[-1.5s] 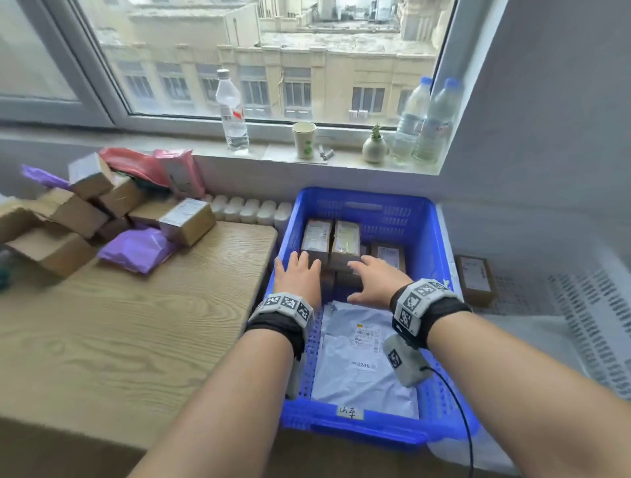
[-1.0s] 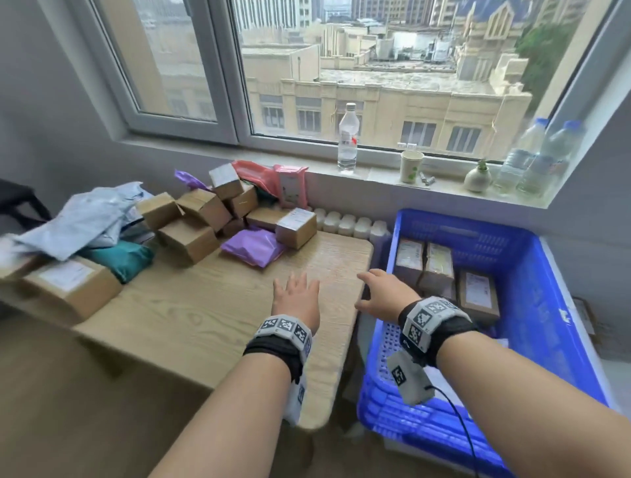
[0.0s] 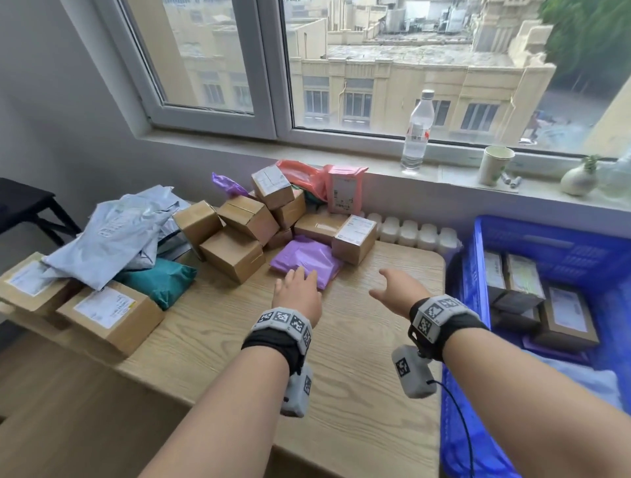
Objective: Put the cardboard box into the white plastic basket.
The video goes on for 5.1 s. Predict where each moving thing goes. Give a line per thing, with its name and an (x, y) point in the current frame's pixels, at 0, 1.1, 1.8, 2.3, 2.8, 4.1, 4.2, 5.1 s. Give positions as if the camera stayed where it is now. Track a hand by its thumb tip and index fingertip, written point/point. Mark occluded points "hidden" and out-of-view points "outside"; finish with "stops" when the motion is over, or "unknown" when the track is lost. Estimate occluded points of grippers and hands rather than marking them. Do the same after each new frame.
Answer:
small cardboard box with white label: (355, 239) (356, 239) (379, 212) (397, 137) (357, 123) (340, 127) (340, 128) (430, 245)
left hand: (317, 289)/(314, 270) (340, 235)/(337, 238) (362, 222)/(357, 214) (365, 161)/(367, 137) (299, 153)/(297, 109) (250, 98)/(277, 106) (249, 99)/(276, 106) (378, 211)/(385, 221)
right hand: (370, 289)/(381, 267) (357, 241)/(361, 248) (395, 220)/(400, 217) (409, 159)/(419, 142) (368, 149)/(387, 94) (376, 109)/(376, 128) (373, 109)/(374, 131) (448, 254)/(463, 248)

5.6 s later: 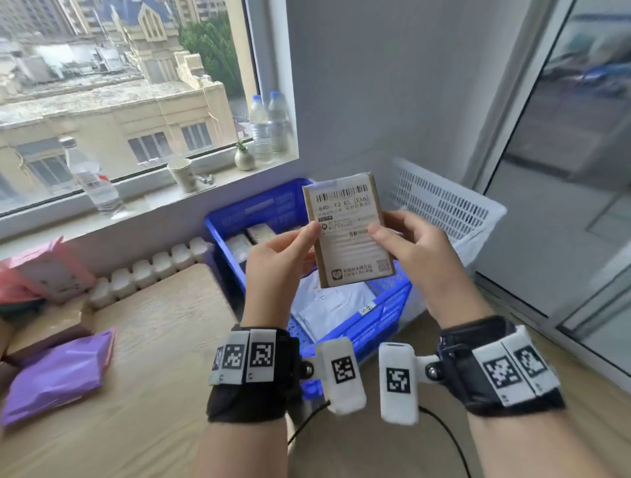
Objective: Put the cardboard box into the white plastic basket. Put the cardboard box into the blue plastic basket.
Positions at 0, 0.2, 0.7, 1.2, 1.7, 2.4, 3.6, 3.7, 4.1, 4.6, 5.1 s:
small cardboard box with white label: (349, 230) (425, 218) (446, 175) (421, 152) (389, 163) (344, 204) (332, 209) stops
left hand: (318, 223)/(323, 230) (398, 215)/(401, 219) (430, 182)/(433, 174) (411, 156)/(407, 162) (387, 172)/(388, 160) (344, 213)/(342, 213) (348, 196)/(338, 194) (351, 189)/(342, 187) (358, 170)/(346, 165) (362, 196)/(342, 193) (318, 275)/(292, 273)
right hand: (372, 225)/(370, 215) (449, 213)/(440, 206) (462, 175)/(463, 169) (434, 152)/(430, 146) (399, 164)/(392, 163) (352, 206)/(348, 207) (358, 190)/(354, 191) (361, 182)/(357, 183) (375, 164)/(370, 164) (382, 174)/(370, 173) (336, 234)/(317, 230)

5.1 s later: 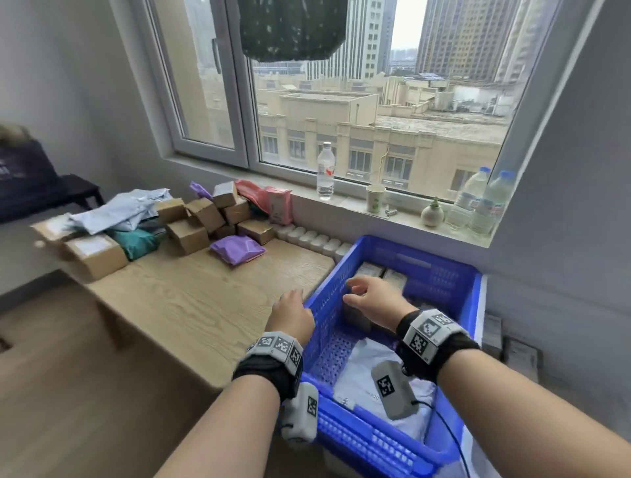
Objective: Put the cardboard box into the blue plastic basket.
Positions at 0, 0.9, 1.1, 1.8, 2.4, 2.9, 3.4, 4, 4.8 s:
taped cardboard box with white label: (225, 193) (225, 193) (225, 193) (225, 193) (225, 191) (221, 185) (209, 184) (167, 155) (137, 122)
left hand: (303, 309)/(299, 292) (112, 259)/(116, 247) (121, 233)/(124, 223) (184, 196)/(189, 193) (214, 194)/(215, 202) (206, 187)/(213, 185) (197, 186)/(209, 171) (149, 154)/(154, 151) (106, 123)/(118, 117)
right hand: (343, 297)/(344, 284) (152, 251)/(165, 242) (162, 229)/(171, 224) (209, 197)/(219, 195) (226, 192)/(233, 196) (220, 185)/(228, 179) (207, 178)/(204, 167) (167, 156)/(175, 148) (138, 138)/(138, 121)

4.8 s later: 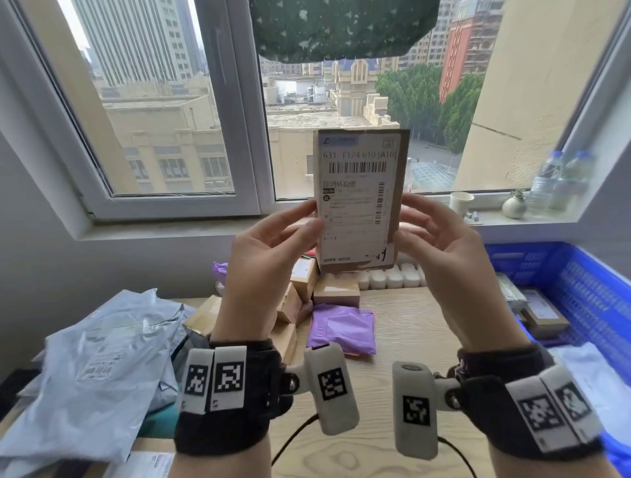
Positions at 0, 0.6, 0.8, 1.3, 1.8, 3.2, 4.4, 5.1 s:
taped cardboard box with white label: (360, 200) (381, 185) (375, 189) (375, 220) (371, 220) outside outside (592, 287)
left hand: (320, 225)/(319, 201) (334, 226)/(332, 198) (330, 216)/(331, 192) (331, 209)/(349, 216) (328, 225)/(338, 212) outside outside (583, 284)/(568, 280)
right hand: (395, 235)/(394, 199) (410, 232)/(422, 191) (414, 227)/(415, 191) (418, 219)/(409, 212) (411, 232)/(409, 213) outside outside (600, 295)/(597, 290)

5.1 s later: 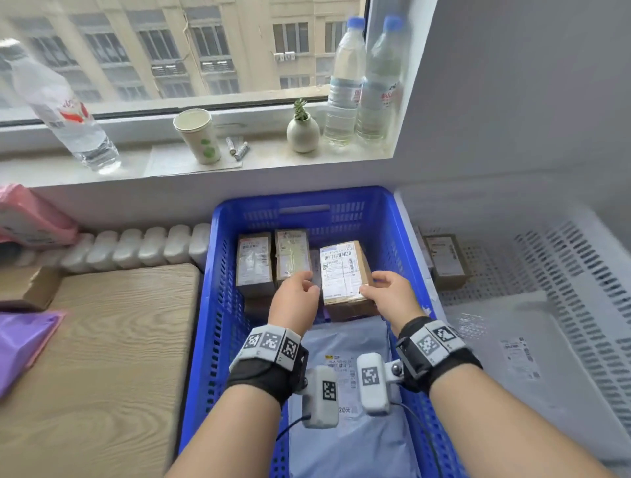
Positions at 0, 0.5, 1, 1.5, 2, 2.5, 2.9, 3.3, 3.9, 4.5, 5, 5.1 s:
taped cardboard box with white label: (346, 279) (334, 260) (318, 257) (319, 257) (322, 262) stops
left hand: (313, 284)/(312, 270) (301, 265)/(302, 249) (292, 270)/(293, 252) (290, 271)/(291, 251) (292, 275)/(293, 252) (267, 286)/(263, 257) (181, 380)/(170, 339) outside outside outside outside outside
right hand: (359, 287)/(371, 273) (346, 269)/(357, 257) (333, 273)/(337, 259) (330, 272)/(332, 264) (337, 271)/(349, 255) (320, 284)/(327, 261) (267, 359)/(277, 314) outside/(56, 409) outside outside outside outside

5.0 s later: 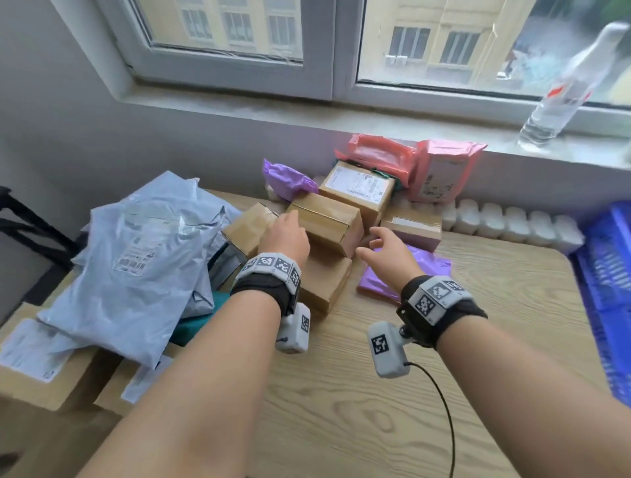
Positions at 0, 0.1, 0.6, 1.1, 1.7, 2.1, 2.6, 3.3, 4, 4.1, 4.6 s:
oblong brown cardboard box: (327, 223) (327, 223) (330, 222) (352, 226) (415, 289) (424, 357) (417, 361) (424, 364) (438, 374) (438, 375) (446, 363)
left hand: (298, 226)/(293, 213) (294, 216)/(293, 208) (298, 208)/(297, 206) (318, 212)/(315, 205) (382, 295)/(375, 270) (384, 385)/(385, 366) (388, 375)/(386, 361) (378, 368)/(379, 360) (424, 386)/(416, 375) (434, 393)/(423, 382) (453, 381)/(428, 367)
right hand: (359, 249)/(369, 231) (355, 241)/(367, 223) (346, 234)/(358, 224) (376, 242)/(378, 235) (468, 283)/(463, 293) (481, 368)/(481, 379) (471, 390)/(458, 369) (468, 366)/(474, 367) (466, 382)/(471, 357) (464, 384)/(463, 359) (479, 375)/(463, 364)

